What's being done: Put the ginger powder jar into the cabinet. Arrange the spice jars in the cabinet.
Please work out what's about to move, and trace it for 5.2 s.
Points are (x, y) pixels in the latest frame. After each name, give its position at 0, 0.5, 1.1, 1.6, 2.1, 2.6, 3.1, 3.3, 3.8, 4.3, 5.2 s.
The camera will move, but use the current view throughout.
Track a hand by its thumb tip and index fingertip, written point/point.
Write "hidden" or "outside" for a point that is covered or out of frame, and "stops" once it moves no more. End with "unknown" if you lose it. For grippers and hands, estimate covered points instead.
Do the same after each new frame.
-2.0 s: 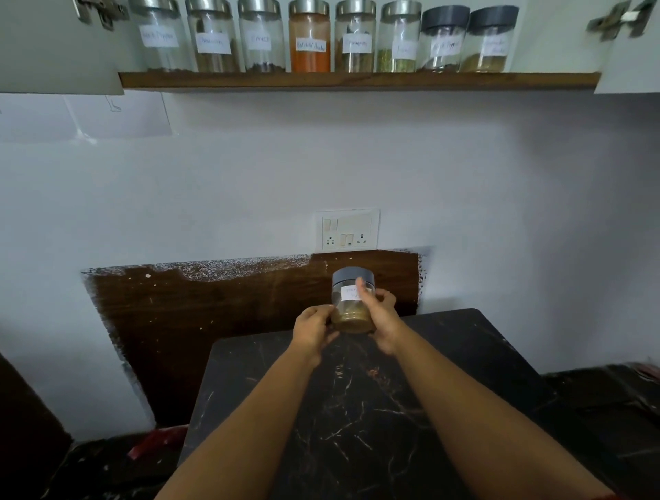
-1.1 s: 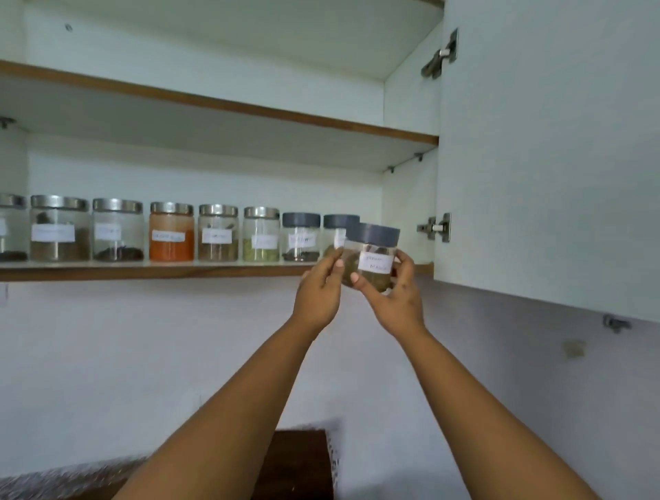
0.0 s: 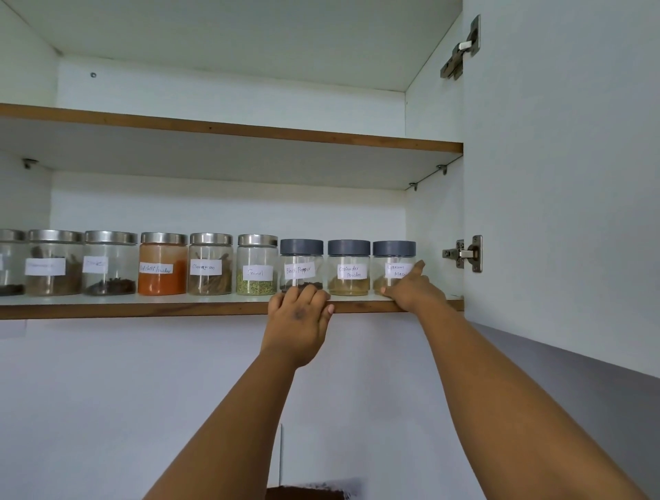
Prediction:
steel-lidded black pepper jar: (8, 263) (8, 263) (8, 263) (8, 263) (20, 265) (42, 263) (49, 263) (51, 263) (47, 259) stops
steel-lidded jar of brown spice: (54, 263) (54, 263) (54, 263) (54, 263) (64, 265) (83, 265) (87, 266) (86, 266) (91, 262) stops
steel-lidded cloves jar: (109, 263) (109, 263) (109, 263) (109, 263) (109, 263) (109, 263) (109, 263) (109, 263) (109, 263) (109, 263) (142, 264)
left hand: (327, 303)/(323, 302) (337, 322)/(325, 290) (112, 309)/(121, 272) outside (4, 223)/outside outside/(35, 232) outside/(52, 231) (10, 234)/(52, 230) (23, 234)/(59, 204) (107, 228)/(114, 229) (139, 243)/(144, 237)
right hand: (378, 284)/(424, 257) (395, 296)/(414, 289) (180, 272)/(197, 259) (36, 240)/(45, 213) (69, 232)/(65, 228) (87, 239)/(83, 240) (76, 243)/(82, 235) (78, 242)/(82, 233) (64, 232)/(61, 200) (151, 210)/(163, 210) (177, 241)/(178, 231)

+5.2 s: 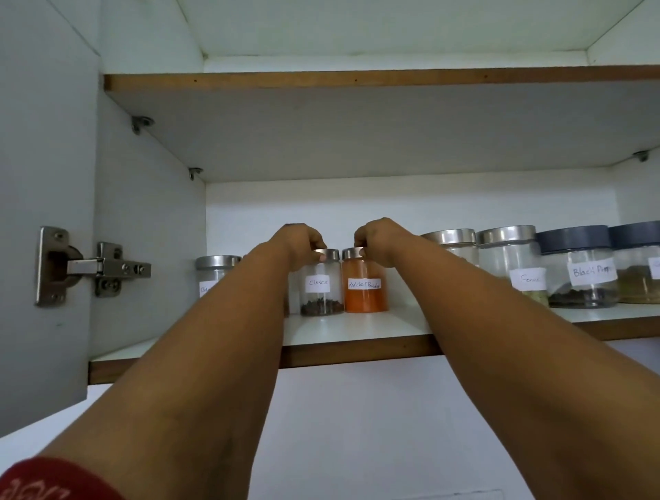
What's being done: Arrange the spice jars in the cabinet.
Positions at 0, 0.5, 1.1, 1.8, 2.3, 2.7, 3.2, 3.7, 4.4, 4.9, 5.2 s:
steel-lidded cinnamon jar: (454, 245) (454, 245) (454, 245) (454, 245) (471, 274) (458, 273) (422, 276) (413, 277) (431, 272) stops
steel-lidded green fennel jar: (515, 264) (515, 264) (515, 264) (515, 264) (536, 269) (516, 269) (468, 273) (466, 273) (597, 243) stops
grey-lidded black pepper jar: (579, 267) (579, 267) (579, 267) (579, 267) (579, 267) (579, 267) (579, 267) (579, 267) (579, 267) (593, 267) (560, 270)
grey-lidded coriander powder jar: (640, 263) (640, 263) (640, 263) (640, 263) (640, 263) (640, 263) (640, 263) (640, 263) (640, 263) (650, 264) (621, 266)
left hand: (323, 256)/(323, 250) (308, 253)/(315, 242) (307, 254)/(314, 243) (409, 228)/(401, 204) (466, 242)/(458, 227) (441, 241)/(444, 232) (406, 253)/(412, 241) (396, 252)/(406, 239) (465, 225)/(460, 201) (603, 216)/(573, 221) (562, 232)/(541, 238)
right hand: (367, 250)/(358, 239) (366, 255)/(353, 242) (366, 247)/(352, 241) (512, 163)/(494, 153) (550, 233)/(514, 221) (521, 230)/(489, 230) (459, 243)/(443, 235) (455, 247)/(437, 241) (527, 167)/(498, 156) outside/(648, 220) (632, 229)/(608, 226)

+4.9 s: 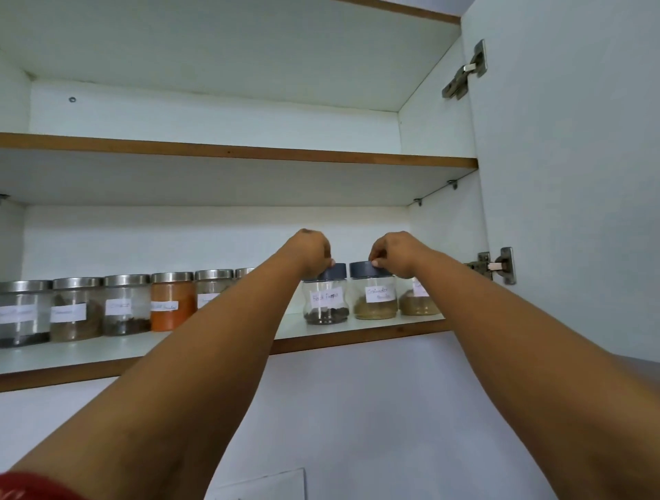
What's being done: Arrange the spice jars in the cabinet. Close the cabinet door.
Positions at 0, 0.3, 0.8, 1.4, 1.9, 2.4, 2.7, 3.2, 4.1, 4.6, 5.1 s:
grey-lidded jar of brown spice powder: (417, 293) (417, 293) (417, 293) (417, 293) (417, 293) (417, 293) (410, 287) (366, 288) stops
grey-lidded black pepper jar: (326, 294) (313, 295) (294, 294) stops
grey-lidded coriander powder jar: (373, 291) (363, 291) (330, 291) stops
wooden cabinet door: (577, 175) (577, 175) (577, 175) (577, 175) (577, 175) (577, 175) (577, 175) (577, 175) (577, 175) (577, 175) outside
left hand: (333, 257)/(324, 258) (319, 266)/(310, 269) (298, 269)/(291, 273) (296, 268)/(291, 273) (305, 259)/(297, 251) (397, 321)/(374, 330) (393, 320)/(371, 338) (392, 317)/(372, 331) (388, 325)/(379, 325) (467, 372)/(408, 304) unknown
right hand: (376, 261)/(372, 258) (367, 264)/(361, 260) (336, 271)/(330, 267) (336, 270)/(324, 266) (328, 270)/(320, 255) (404, 240)/(409, 236) (425, 262)/(414, 262) (381, 279)/(370, 267) (403, 309)/(400, 316) (490, 296)/(499, 237) outside

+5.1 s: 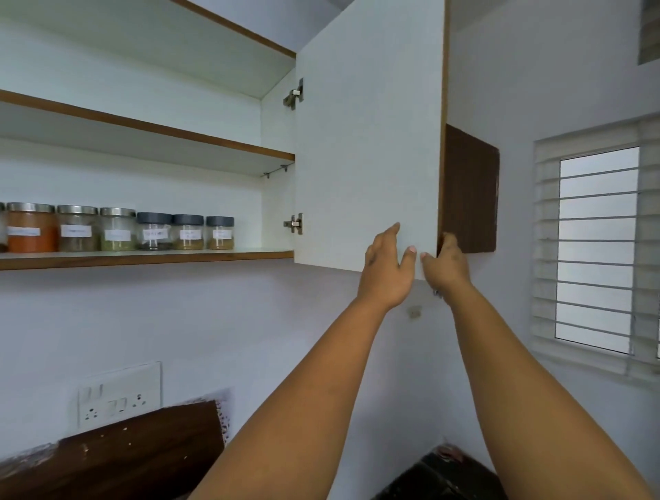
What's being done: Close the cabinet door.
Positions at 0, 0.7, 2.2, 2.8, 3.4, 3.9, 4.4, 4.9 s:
wooden cabinet door: (369, 139) (267, 137) (205, 136) stops
left hand: (412, 243)/(396, 219) (245, 247)/(232, 234) (81, 295)/(57, 272) unknown
right hand: (420, 251)/(441, 239) (258, 236)/(257, 221) (87, 292)/(114, 267) outside unknown

